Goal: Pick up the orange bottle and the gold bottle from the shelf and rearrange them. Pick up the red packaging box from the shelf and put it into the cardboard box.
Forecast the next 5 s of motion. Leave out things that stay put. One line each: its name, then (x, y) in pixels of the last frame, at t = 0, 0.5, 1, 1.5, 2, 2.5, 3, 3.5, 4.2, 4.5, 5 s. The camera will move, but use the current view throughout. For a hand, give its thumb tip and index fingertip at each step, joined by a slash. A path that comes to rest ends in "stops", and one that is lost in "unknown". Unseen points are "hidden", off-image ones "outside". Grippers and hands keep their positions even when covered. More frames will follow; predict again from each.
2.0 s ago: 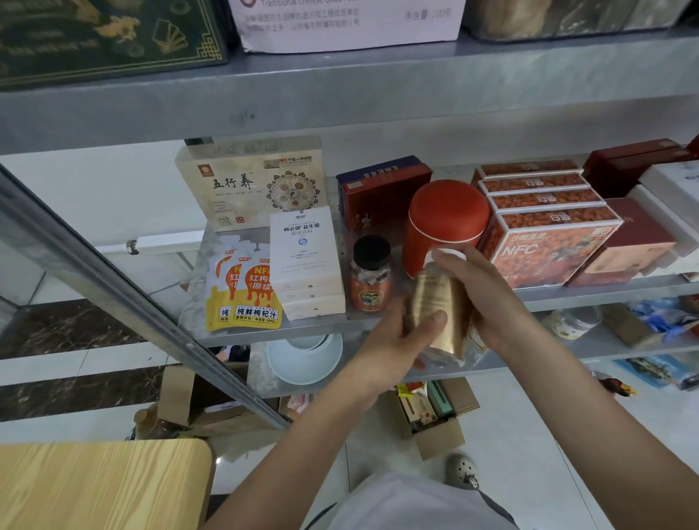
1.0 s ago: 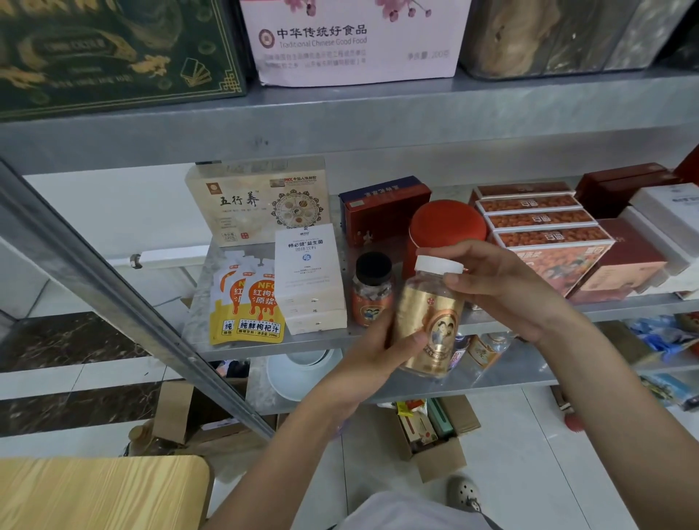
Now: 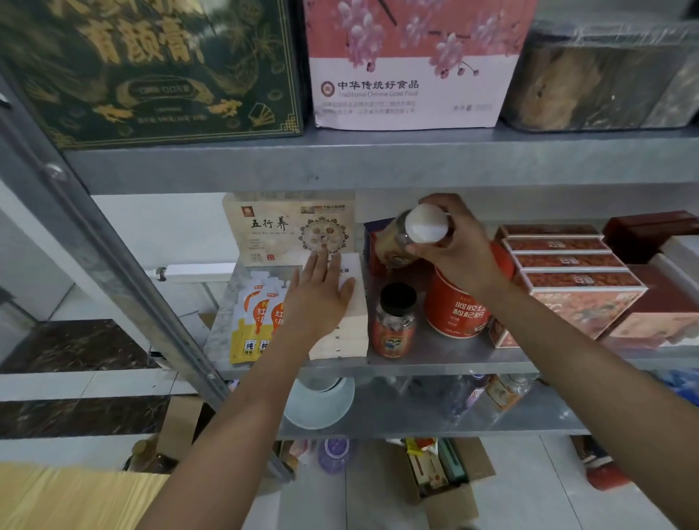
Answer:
gold bottle with white cap: (406, 237) (386, 272) (390, 269) stops
flat red box with gold deer: (377, 251) (377, 251) (396, 238) (398, 240) (418, 234) (444, 234) (455, 265) (440, 297) (516, 335) outside hidden
left hand: (349, 277)/(335, 249) (349, 276)/(334, 249) (353, 270)/(339, 243) (355, 269)/(341, 243) (355, 270)/(341, 244) (379, 260)/(372, 212) (372, 285)/(374, 263) (352, 286)/(361, 260) (472, 364)/(497, 301) (577, 399)/(614, 341) unknown
right hand: (407, 249)/(422, 208) (381, 281)/(382, 238) (410, 233)/(400, 219) (406, 240)/(397, 229) (421, 228)/(411, 220) (453, 251)/(443, 219) (483, 277)/(526, 218) (483, 314)/(466, 293) (534, 337)/(515, 314) outside/(686, 328) outside

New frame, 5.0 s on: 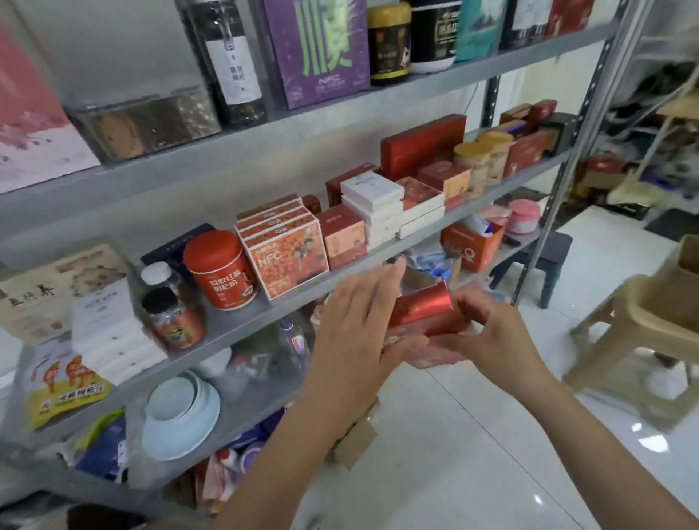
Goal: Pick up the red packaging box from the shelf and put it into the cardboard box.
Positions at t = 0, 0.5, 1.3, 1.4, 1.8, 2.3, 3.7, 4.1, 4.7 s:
flat red box with gold deer: (418, 320) (499, 371) (601, 348) (623, 338) (651, 306) (652, 239) outside outside (695, 297)
left hand: (427, 322)/(399, 264) (455, 311)/(443, 278) (570, 297)/(541, 286) (578, 280)/(537, 274) (629, 301)/(624, 282) (643, 180)/(632, 201) outside/(694, 216) outside outside
right hand: (425, 345)/(433, 313) (525, 389)/(510, 372) (664, 378)/(646, 356) (681, 369)/(662, 361) outside (662, 229)/(661, 227) outside outside outside

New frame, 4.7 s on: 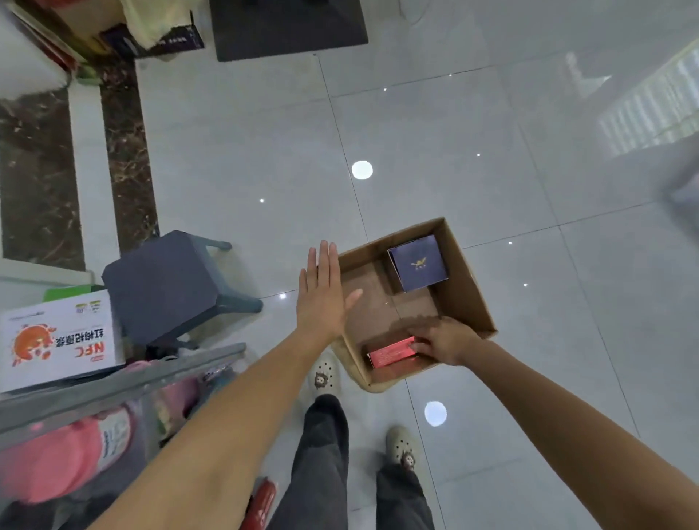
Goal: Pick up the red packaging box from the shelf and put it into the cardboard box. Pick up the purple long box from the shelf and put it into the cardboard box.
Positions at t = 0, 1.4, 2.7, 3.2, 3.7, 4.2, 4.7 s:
right hand: (410, 343)/(401, 329) outside unknown

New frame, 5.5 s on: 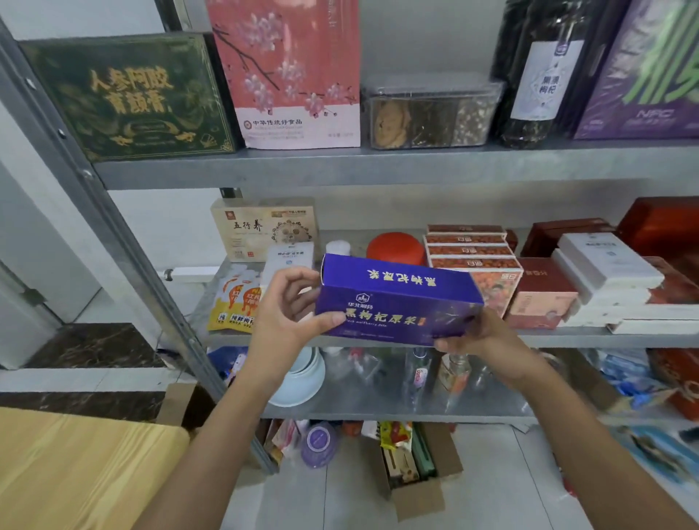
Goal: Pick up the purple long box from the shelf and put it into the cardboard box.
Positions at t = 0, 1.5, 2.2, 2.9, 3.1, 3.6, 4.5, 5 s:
long purple box: (398, 303) (561, 385) outside outside outside outside outside outside
left hand: (338, 314)/(317, 280) (542, 453)/(517, 304) outside outside outside outside outside outside
right hand: (429, 355)/(429, 310) (537, 407)/(575, 368) outside outside outside outside outside outside

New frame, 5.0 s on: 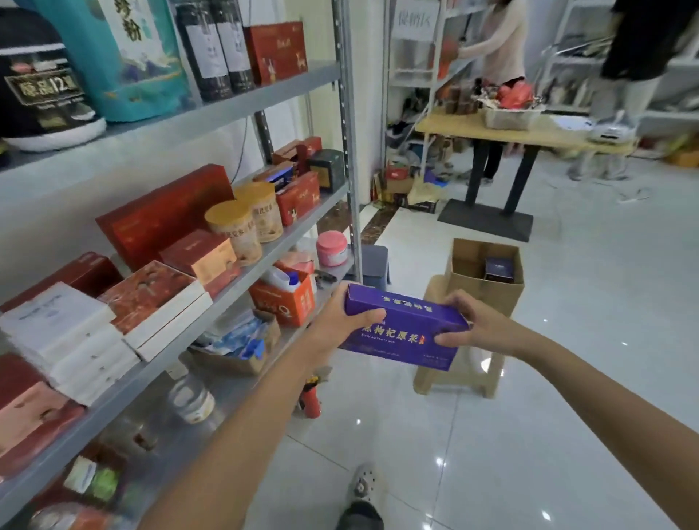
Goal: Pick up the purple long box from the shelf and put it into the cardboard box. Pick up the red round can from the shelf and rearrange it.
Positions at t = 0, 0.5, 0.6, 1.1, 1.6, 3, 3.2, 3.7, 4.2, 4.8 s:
long purple box: (402, 328) (453, 251) (471, 252) (498, 246) (474, 284) hidden hidden hidden hidden hidden
left hand: (387, 310)/(370, 292) (448, 228)/(444, 220) (449, 224)/(439, 216) (458, 238)/(447, 221) (461, 254)/(453, 240) (125, 487)/(25, 493) outside outside outside outside
right hand: (434, 337)/(435, 312) (457, 255)/(464, 238) (477, 254)/(490, 243) (499, 249)/(512, 245) (481, 287)/(480, 278) (210, 353)/(176, 318) (51, 472)/outside outside outside outside

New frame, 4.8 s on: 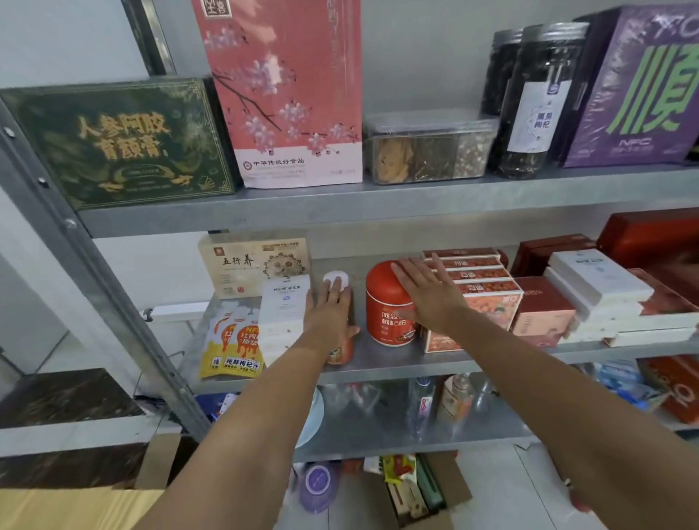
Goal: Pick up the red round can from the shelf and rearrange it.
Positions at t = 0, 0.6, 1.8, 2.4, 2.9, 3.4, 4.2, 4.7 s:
red round can: (391, 305) (393, 306) (422, 321) (419, 323) (416, 328) (418, 344) (415, 343) (402, 332)
left hand: (357, 325)/(346, 280) (356, 324)/(341, 276) (391, 314)/(425, 336) (384, 283)/(417, 307) (364, 302)/(404, 318) (370, 307)/(410, 333) (384, 310)/(396, 332) (422, 357)/(375, 297)
right hand: (390, 308)/(395, 259) (378, 308)/(385, 255) (427, 257)/(419, 252) (439, 278)/(432, 277) (452, 290)/(432, 291) (412, 312)/(416, 293) (434, 287)/(405, 307) (391, 338)/(413, 266)

